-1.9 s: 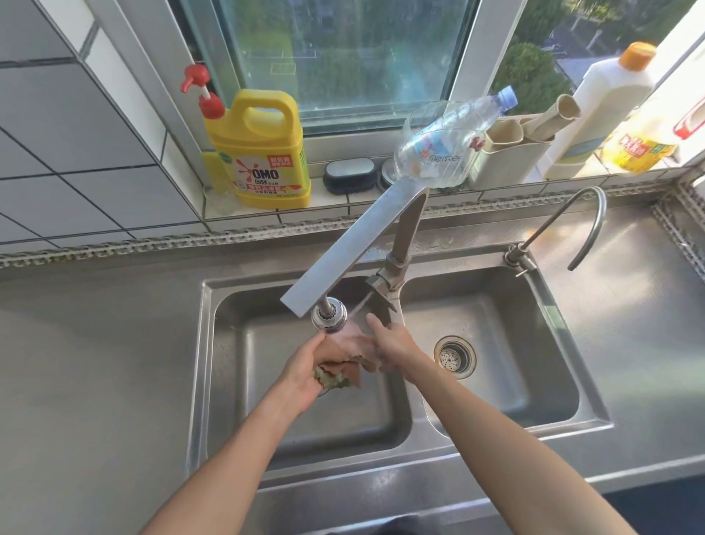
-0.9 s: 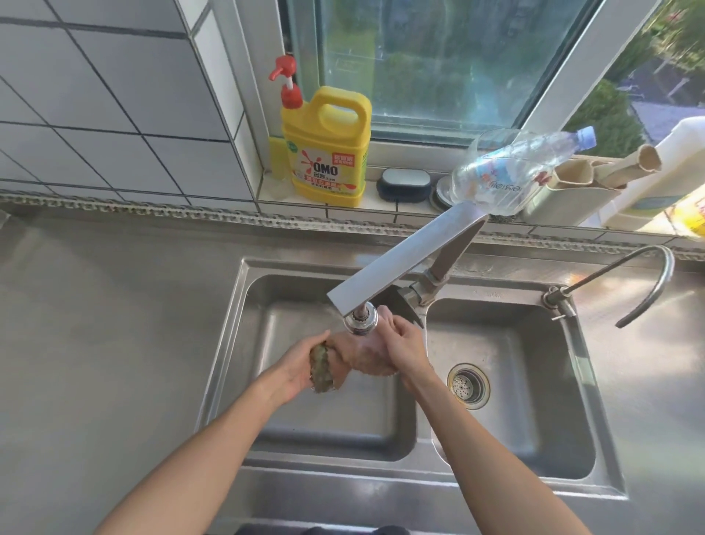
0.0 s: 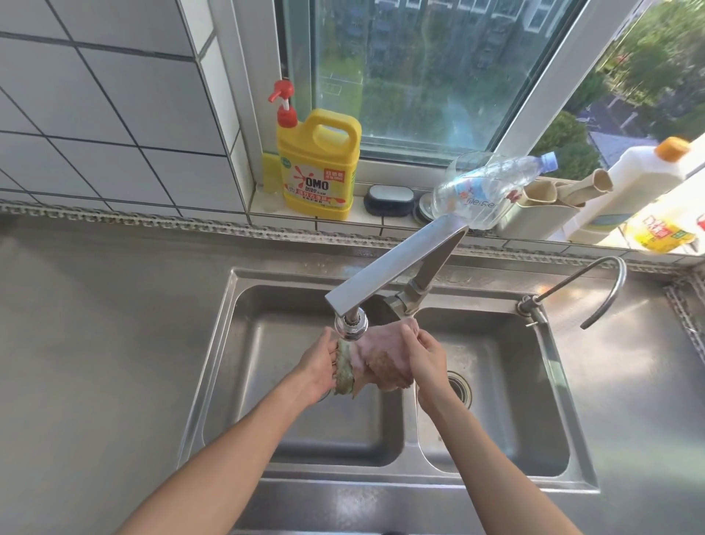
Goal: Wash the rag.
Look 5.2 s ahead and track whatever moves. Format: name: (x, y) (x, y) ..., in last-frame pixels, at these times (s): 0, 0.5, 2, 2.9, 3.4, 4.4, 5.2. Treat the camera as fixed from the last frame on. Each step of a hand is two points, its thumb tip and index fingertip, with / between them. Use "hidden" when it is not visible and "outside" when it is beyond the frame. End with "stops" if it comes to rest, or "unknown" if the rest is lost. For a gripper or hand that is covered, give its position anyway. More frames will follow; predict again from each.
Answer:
pink and green rag: (374, 357) (344, 351) (325, 347) (336, 358) (345, 372) (340, 353) (332, 358)
left hand: (331, 327)/(360, 342) (299, 320)/(326, 330) (323, 314)/(336, 324) (347, 325)/(349, 339) (348, 337)/(348, 342) (333, 328)/(328, 326) (331, 353)/(328, 341)
right hand: (403, 328)/(395, 338) (368, 311)/(359, 315) (352, 331)/(331, 348) (342, 340)/(337, 336) (344, 336)/(344, 344) (355, 332)/(359, 337) (341, 350)/(333, 352)

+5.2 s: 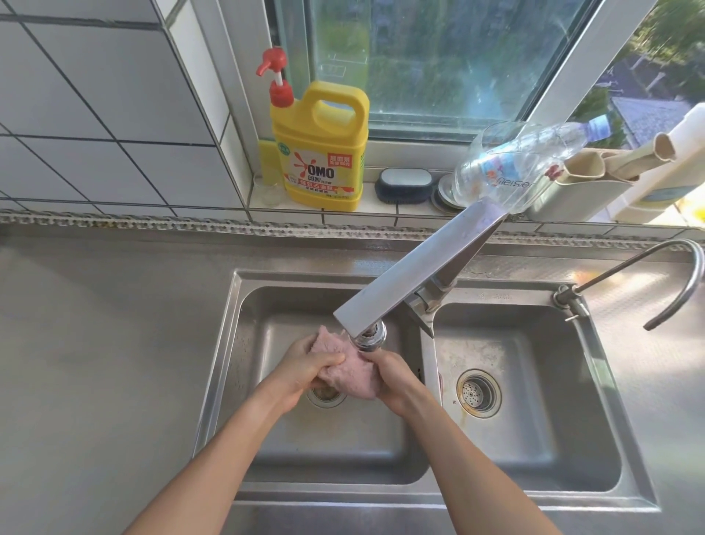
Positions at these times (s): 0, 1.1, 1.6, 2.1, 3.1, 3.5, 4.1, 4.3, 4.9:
pink and green rag: (347, 366) hidden hidden hidden (351, 369) (355, 371) (351, 370) (361, 366) (356, 350)

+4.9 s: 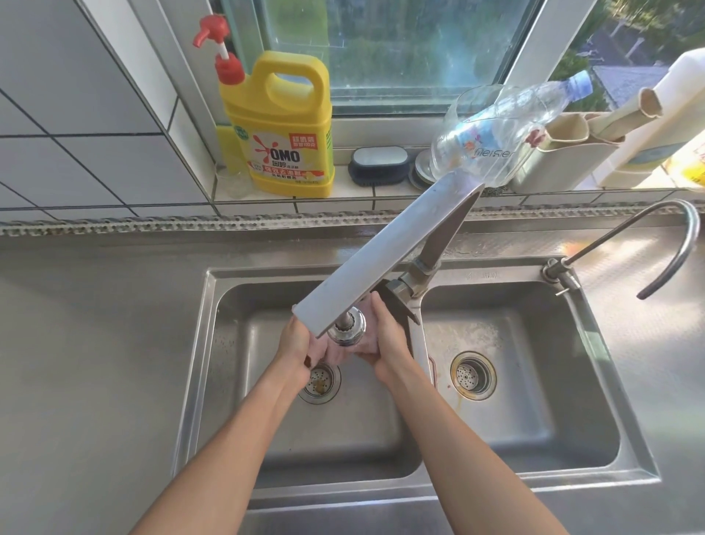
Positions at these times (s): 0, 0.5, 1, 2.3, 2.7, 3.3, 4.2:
pink and green rag: (340, 344) (340, 355) hidden (337, 365) (335, 349) (341, 351) hidden
left hand: (316, 311)/(331, 313) (348, 316)/(346, 328) (339, 331)/(346, 339) (351, 359)/(344, 368) (329, 322)/(346, 319) (338, 324)/(352, 325) (342, 328)/(346, 337)
right hand: (369, 295)/(353, 308) (347, 305)/(338, 319) (329, 328)/(341, 322) (350, 325)/(347, 316) (356, 326)/(361, 318) (357, 309)/(325, 321) (335, 332)/(342, 344)

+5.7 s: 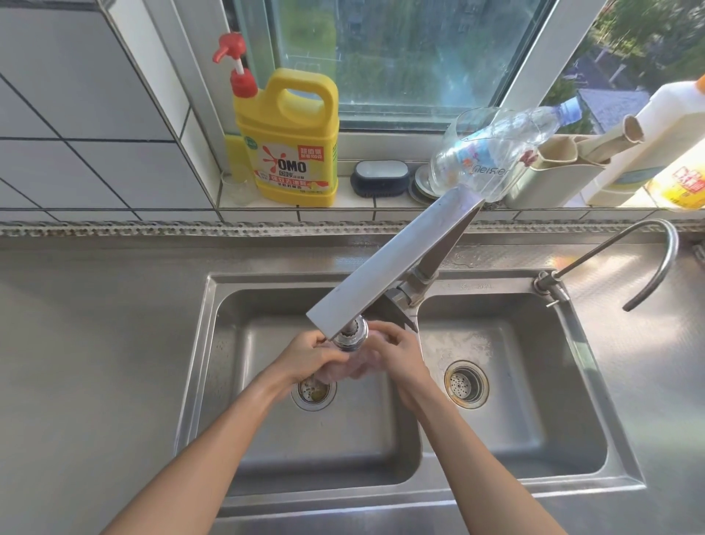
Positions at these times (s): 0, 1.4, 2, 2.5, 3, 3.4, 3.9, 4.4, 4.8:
right hand: (364, 338)/(363, 329) (336, 327)/(350, 332) (360, 326)/(358, 345) (344, 338)/(337, 354) (369, 345)/(358, 343) (361, 329)/(345, 355) (351, 338)/(359, 349) (358, 330)/(352, 347) (361, 330)/(352, 363)

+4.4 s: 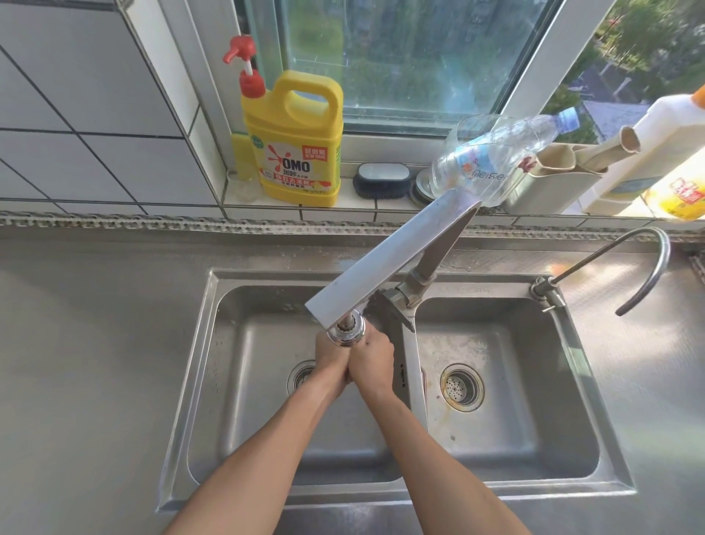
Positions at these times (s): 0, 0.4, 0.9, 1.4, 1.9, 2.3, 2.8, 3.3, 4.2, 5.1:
pink and green rag: (352, 368) (354, 368) (345, 362) (334, 379) (322, 392) (317, 397) (265, 415) (277, 385) (286, 358) (190, 378)
left hand: (358, 336)/(348, 340) (353, 327)/(354, 353) (336, 349)/(325, 350) (327, 368)/(319, 365) (325, 376)/(312, 357) (286, 365)/(322, 381) (262, 351)/(320, 331) (283, 335)/(280, 343) (279, 335)/(284, 342) (166, 270)/(250, 263)
right hand: (356, 327)/(349, 345) (358, 328)/(349, 360) (392, 328)/(397, 331) (413, 315)/(416, 320) (377, 355)/(389, 371) (292, 418)/(306, 422) (245, 407)/(223, 437) (271, 422)/(276, 418) (284, 379)/(302, 355) (168, 393)/(149, 404)

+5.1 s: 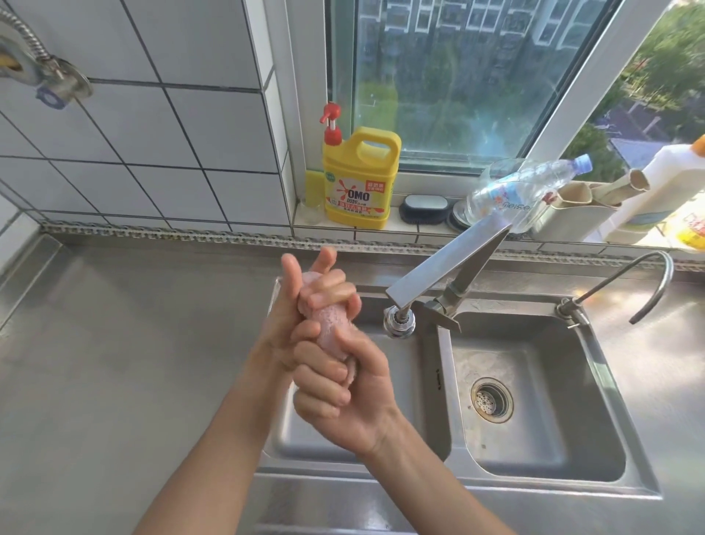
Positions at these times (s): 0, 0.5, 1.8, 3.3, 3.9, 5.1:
pink and green rag: (328, 323) (337, 356) (354, 354) (367, 388) (391, 363) (454, 267)
left hand: (316, 256)/(361, 256) (340, 320)/(349, 329) (350, 316)/(359, 335) (371, 372)/(377, 356) (346, 364)/(334, 357) (461, 282)/(427, 268)
right hand: (323, 326)/(305, 337) (332, 376)/(336, 381) (342, 372)/(363, 365) (374, 363)/(360, 362) (433, 354)/(442, 358) (487, 247)/(490, 247)

